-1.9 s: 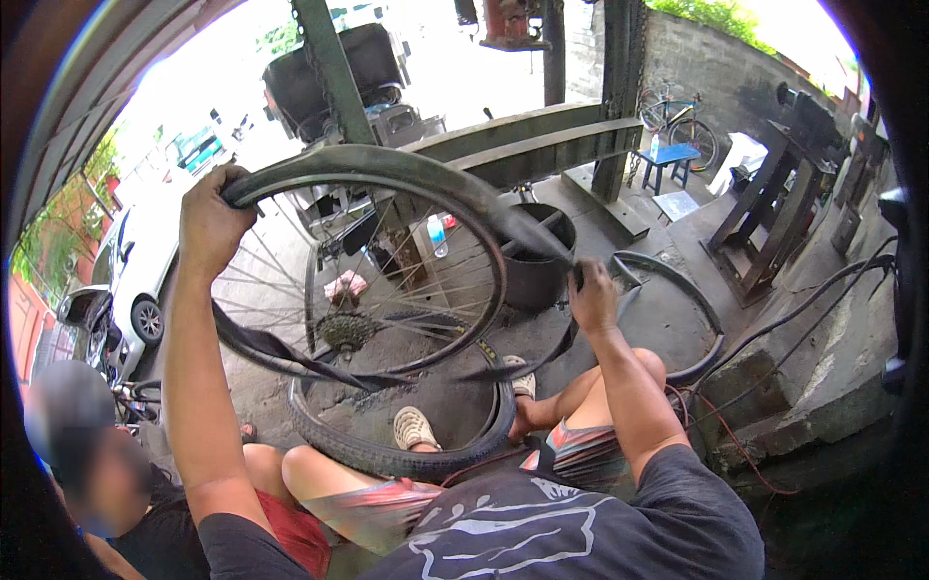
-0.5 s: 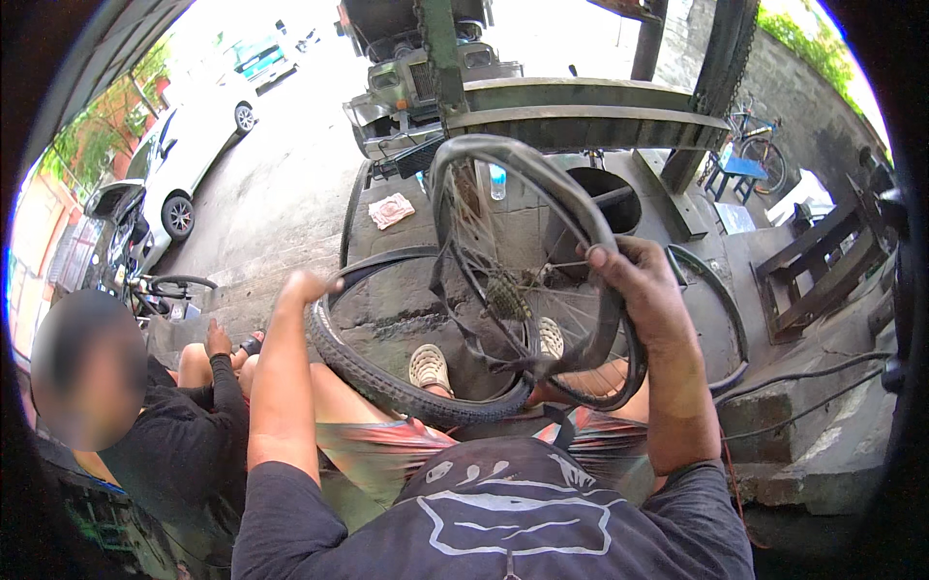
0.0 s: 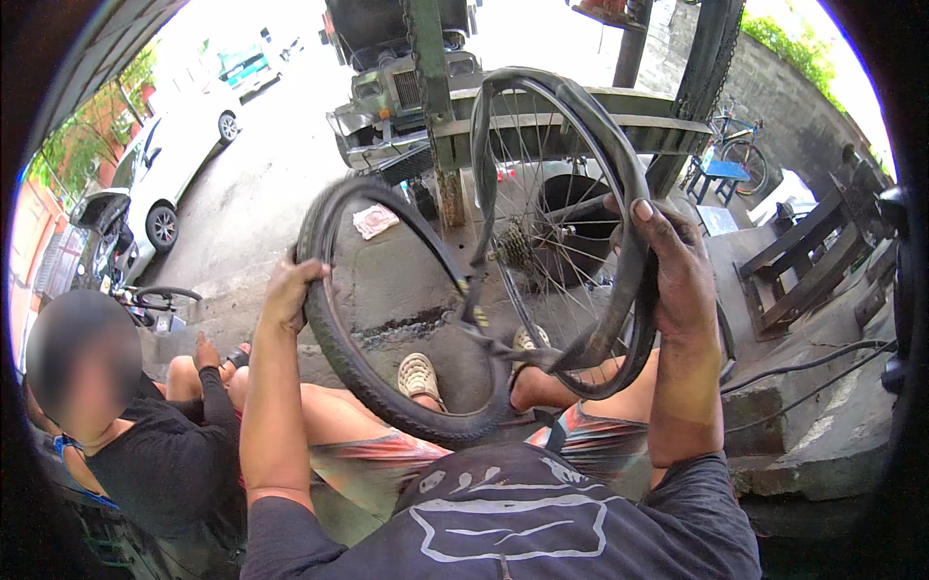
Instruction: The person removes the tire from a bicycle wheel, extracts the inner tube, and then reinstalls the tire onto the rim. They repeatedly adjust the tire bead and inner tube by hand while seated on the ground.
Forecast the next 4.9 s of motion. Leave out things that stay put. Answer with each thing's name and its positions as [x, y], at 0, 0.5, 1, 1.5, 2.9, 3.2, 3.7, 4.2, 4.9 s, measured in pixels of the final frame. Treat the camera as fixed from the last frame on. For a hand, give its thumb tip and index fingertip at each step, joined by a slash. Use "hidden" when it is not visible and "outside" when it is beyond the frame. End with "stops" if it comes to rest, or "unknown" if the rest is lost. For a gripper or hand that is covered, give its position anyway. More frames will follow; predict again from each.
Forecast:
spoked bicycle wheel rim: [563, 236] [548, 249] [505, 263] [494, 295] [461, 319] [446, 336] [460, 324] stops
black knobby bicycle tire: [404, 309] [388, 295] [421, 303] [425, 317] [393, 345] stops
flat black inner tube: [566, 225] [548, 230] [515, 259] [483, 289] [435, 299] [414, 310] [427, 302] [414, 297] [402, 291]
left hand: [325, 270]/[321, 251] [386, 267]/[361, 223] [400, 275]/[371, 240] [417, 311]/[366, 262] [446, 228]/[409, 233] [412, 243]/[392, 237] [406, 222]/[396, 219] [410, 247]/[402, 225] [397, 245]/[400, 236]
right hand: [635, 201]/[608, 207] [630, 216]/[603, 216] [536, 236]/[526, 242] [510, 277]/[490, 257] [449, 336]/[460, 291] [424, 346]/[436, 299] [426, 339]/[438, 300] [418, 346]/[427, 309] [410, 341]/[425, 306]

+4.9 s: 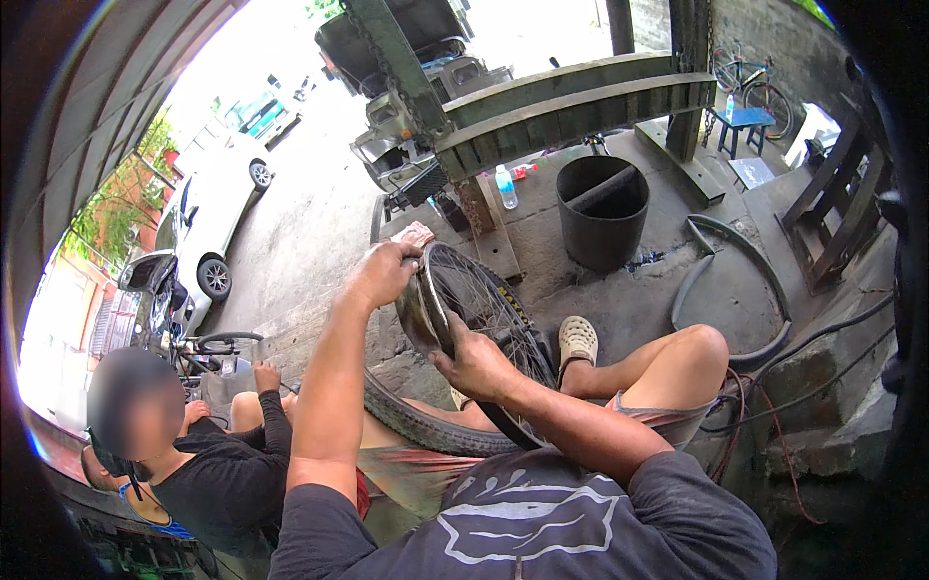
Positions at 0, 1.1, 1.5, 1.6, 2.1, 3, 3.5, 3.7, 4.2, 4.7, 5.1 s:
spoked bicycle wheel rim: [482, 333] [486, 336] [490, 345] [493, 343] [491, 338] [527, 275] [512, 281] [498, 294] [505, 304] [512, 308] [528, 305]
black knobby bicycle tire: [447, 362] [447, 362] [447, 362] [447, 362] [447, 362] [447, 362] [447, 362] [447, 362] [447, 362] [447, 362] [449, 335]
flat black inner tube: [424, 307] [415, 300] [373, 295] [365, 297] [344, 305] [272, 263] [299, 445] [315, 492] [347, 564] outside hidden
left hand: [413, 265]/[417, 257] [401, 231]/[404, 228] [331, 235]/[332, 227] [314, 243]/[314, 236] [283, 262]/[281, 256] [109, 246]/[113, 226] unknown
right hand: [433, 354]/[447, 319] [436, 294]/[438, 271] [441, 293]/[440, 240] [442, 293]/[442, 240] [448, 289]/[456, 249] [523, 234]/[520, 208] [495, 224]/[495, 220] [479, 240]/[475, 236] [488, 258]/[484, 247] [494, 252]/[489, 254] [522, 249]/[513, 254]

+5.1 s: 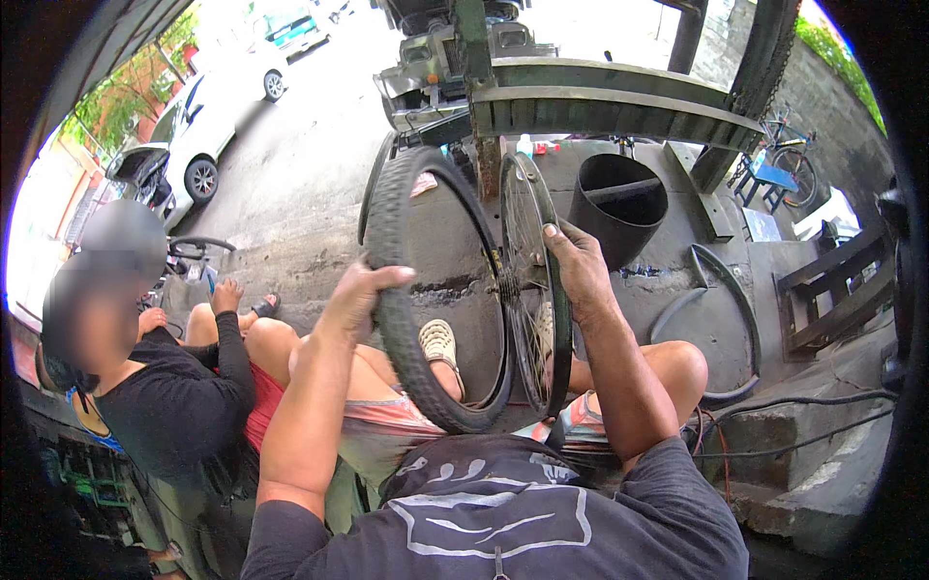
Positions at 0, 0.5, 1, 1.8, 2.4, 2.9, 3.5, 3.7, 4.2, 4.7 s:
spoked bicycle wheel rim: [534, 283] [529, 281] [508, 282] [513, 284] [520, 273] [525, 285] [539, 273] [516, 265] [524, 270] [527, 272]
black knobby bicycle tire: [438, 290] [462, 280] [473, 279] [464, 267] [472, 261] [480, 269] [498, 276] [481, 268] [480, 263] [476, 261]
left hand: [407, 265]/[407, 255] [478, 266]/[459, 233] [468, 242]/[470, 235] [432, 244]/[449, 246] [466, 268]/[475, 250] [471, 262]/[478, 247] [484, 292]/[500, 264] [469, 289]/[487, 264] [445, 269]/[461, 256] [475, 207]/[475, 191]
right hand: [545, 224]/[532, 226] [557, 229]/[540, 227] [502, 238]/[492, 227] [488, 266]/[476, 249] [522, 251]/[502, 247] [566, 264]/[536, 268] [556, 250]/[528, 255] [527, 239]/[502, 234] [474, 248]/[477, 225] [481, 252]/[489, 229]

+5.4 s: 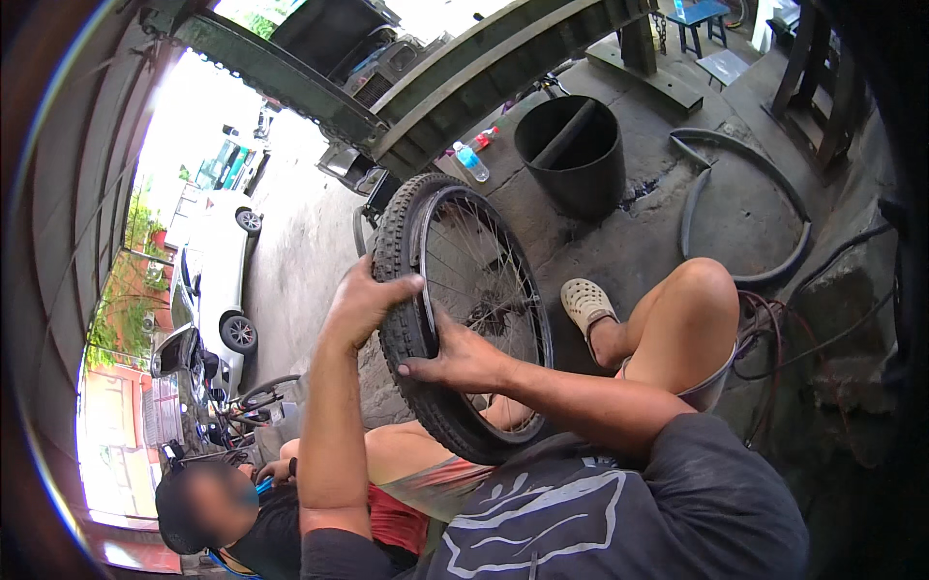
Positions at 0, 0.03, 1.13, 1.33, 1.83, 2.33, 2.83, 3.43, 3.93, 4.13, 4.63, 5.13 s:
spoked bicycle wheel rim: [482, 307] [480, 308] [488, 343] [499, 321] [503, 322] [462, 344] [435, 353] [449, 352] [465, 341] [447, 333] [533, 217] [492, 229]
black knobby bicycle tire: [453, 319] [451, 320] [474, 307] [487, 283] [493, 288] [443, 320] [422, 316] [425, 320] [418, 313] [400, 313] [412, 316] [403, 351]
left hand: [416, 287]/[387, 260] [419, 287]/[382, 257] [445, 338]/[435, 247] [439, 306]/[432, 225] [417, 338]/[408, 295] [417, 332]/[405, 258] [342, 370]/[327, 335] [383, 344]/[371, 299] [374, 341]/[364, 298] [351, 338]/[345, 294] [362, 260]/[352, 245] [359, 335]/[375, 317]
right hand: [400, 369]/[419, 304] [396, 370]/[417, 302] [551, 233]/[530, 210] [561, 211]/[548, 201] [573, 231]/[556, 211] [484, 297]/[458, 270] [535, 269]/[523, 244] [436, 303]/[401, 275] [545, 295]/[552, 267] [517, 293]/[531, 267] [554, 113]/[569, 85] [476, 147]/[494, 142]

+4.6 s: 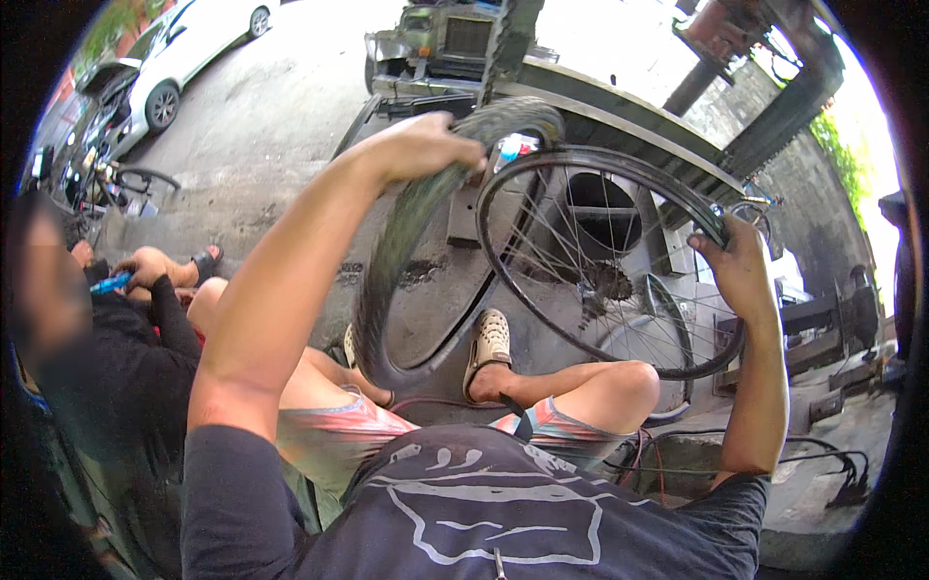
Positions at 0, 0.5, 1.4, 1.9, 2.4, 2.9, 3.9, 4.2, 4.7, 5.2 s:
spoked bicycle wheel rim: [610, 264] [590, 248] [503, 265] [529, 271] [513, 280] [521, 287] [492, 281] [482, 279] [483, 285] [499, 291]
black knobby bicycle tire: [450, 244] [410, 265] [405, 273] [429, 266] [433, 266] [431, 266] [432, 265] [442, 264] [440, 262] [449, 272]
left hand: [478, 165]/[446, 136] [398, 217]/[397, 210] [360, 242]/[376, 247] [388, 236]/[406, 241] [388, 243]/[411, 248] [384, 247]/[408, 244] [398, 234]/[423, 232] [409, 227]/[434, 228] [422, 223]/[436, 228] [407, 277]/[433, 306]
right hand: [693, 236]/[707, 232] [643, 201]/[645, 207] [542, 254]/[547, 260] [567, 267]/[567, 271] [548, 290]/[551, 292] [557, 293]/[564, 298] [497, 285]/[512, 288] [486, 268]/[503, 249] [485, 289]/[516, 263] [527, 287]/[551, 263]

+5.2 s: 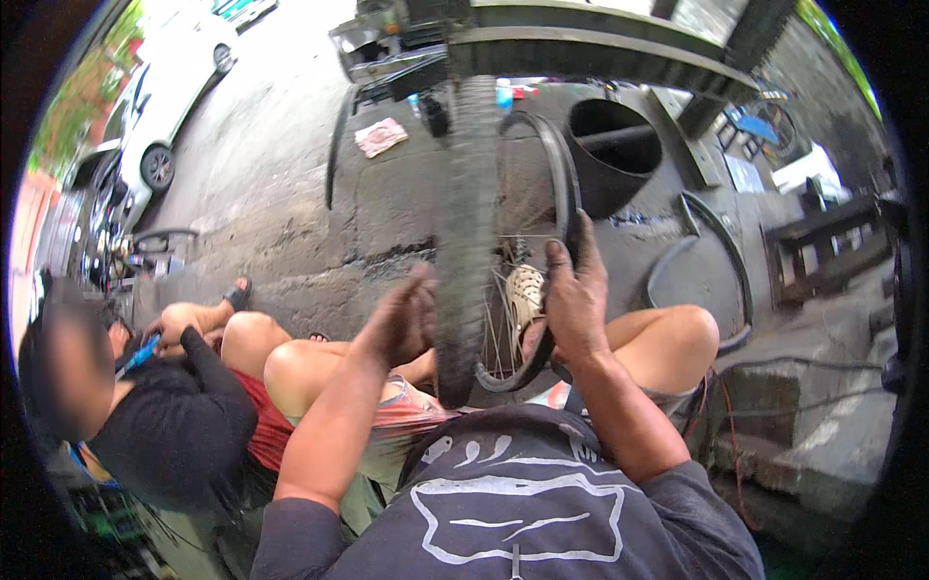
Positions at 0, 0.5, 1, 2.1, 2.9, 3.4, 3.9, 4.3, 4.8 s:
spoked bicycle wheel rim: [523, 254] [501, 243] [516, 247] [466, 239] [471, 228] [466, 233] [516, 212] [520, 232] [471, 242]
black knobby bicycle tire: [467, 244] [537, 252] [552, 253] [448, 222] [446, 220] [452, 217] [498, 197] [510, 222] [464, 232]
left hand: [422, 261]/[460, 282] [457, 301]/[450, 291] [453, 299]/[452, 296] [429, 209]/[444, 206] [427, 294]/[389, 240] [413, 110]/[424, 140] [457, 144]/[465, 139] [422, 257]/[453, 186] [405, 221]/[391, 143]
right hand: [551, 243]/[574, 210] [589, 261]/[596, 237] [617, 286]/[626, 272] [477, 163]/[470, 163] [446, 182]/[412, 177] [421, 203]/[404, 193] [455, 249]/[473, 184] [569, 145]/[561, 69] [508, 150]/[483, 89]

